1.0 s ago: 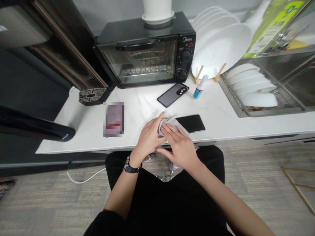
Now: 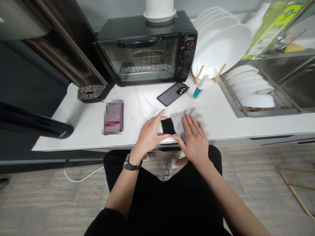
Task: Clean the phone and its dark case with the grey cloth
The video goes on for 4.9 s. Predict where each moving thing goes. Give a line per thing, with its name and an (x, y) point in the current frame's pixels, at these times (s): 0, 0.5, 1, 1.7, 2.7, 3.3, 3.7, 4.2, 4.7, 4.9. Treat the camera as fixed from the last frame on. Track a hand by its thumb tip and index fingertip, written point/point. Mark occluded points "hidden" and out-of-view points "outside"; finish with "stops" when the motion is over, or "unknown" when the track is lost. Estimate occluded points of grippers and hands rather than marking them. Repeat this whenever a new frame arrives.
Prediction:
black smartphone: (181, 125) (181, 125) (182, 124) (184, 123) (185, 124) (179, 125) (180, 127) (140, 129) (163, 126) (166, 125)
dark phone case: (173, 94) (173, 94) (173, 94) (173, 94) (173, 94) (173, 94) (173, 94) (169, 107) (173, 126) (175, 130)
grey cloth: (191, 123) (188, 123) (184, 124) (170, 127) (175, 124) (200, 119) (211, 121) stops
left hand: (170, 135)/(165, 110) (169, 134)/(166, 110) (169, 134)/(167, 110) (168, 133)/(167, 111) (169, 134)/(167, 111) (171, 136)/(168, 113) (176, 137)/(175, 114) (137, 142)/(128, 126) (161, 136)/(155, 121) (167, 136)/(159, 122)
right hand: (173, 137)/(182, 118) (171, 136)/(180, 118) (171, 137)/(178, 119) (160, 143)/(163, 124) (165, 145)/(169, 125) (192, 131)/(195, 116) (196, 111)/(193, 105) (164, 126)/(160, 118) (187, 115)/(182, 110) (179, 112)/(176, 107)

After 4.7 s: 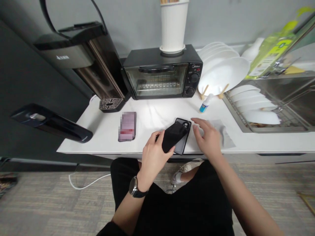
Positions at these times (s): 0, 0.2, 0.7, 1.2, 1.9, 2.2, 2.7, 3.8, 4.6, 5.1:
black smartphone: (172, 136) (175, 136) (180, 137) (179, 134) (178, 131) (184, 133) (183, 130) (182, 133) (186, 131) (184, 132)
grey cloth: (217, 134) (217, 134) (217, 134) (217, 134) (213, 132) (219, 131) (177, 136) (185, 128) (175, 134) (184, 128)
left hand: (170, 146)/(165, 131) (176, 146)/(169, 132) (180, 151)/(176, 132) (170, 143)/(168, 145) (169, 131)/(171, 128) (174, 133)/(174, 125) (168, 143)/(166, 122) (174, 144)/(169, 123) (171, 144)/(168, 124) (175, 144)/(170, 123)
right hand: (194, 127)/(190, 122) (187, 124)/(184, 120) (187, 122)/(187, 122) (193, 119)/(187, 118) (207, 134)/(205, 127) (220, 125)/(215, 122) (170, 149)/(166, 136) (175, 136)/(181, 123) (163, 149)/(168, 132) (174, 137)/(180, 123)

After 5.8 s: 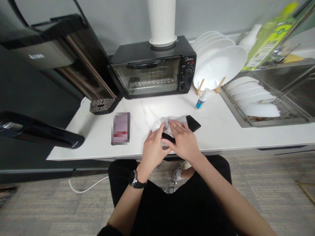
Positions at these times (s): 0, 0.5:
grey cloth: (173, 128) (186, 125)
right hand: (164, 139)/(169, 123) (176, 139)/(180, 123)

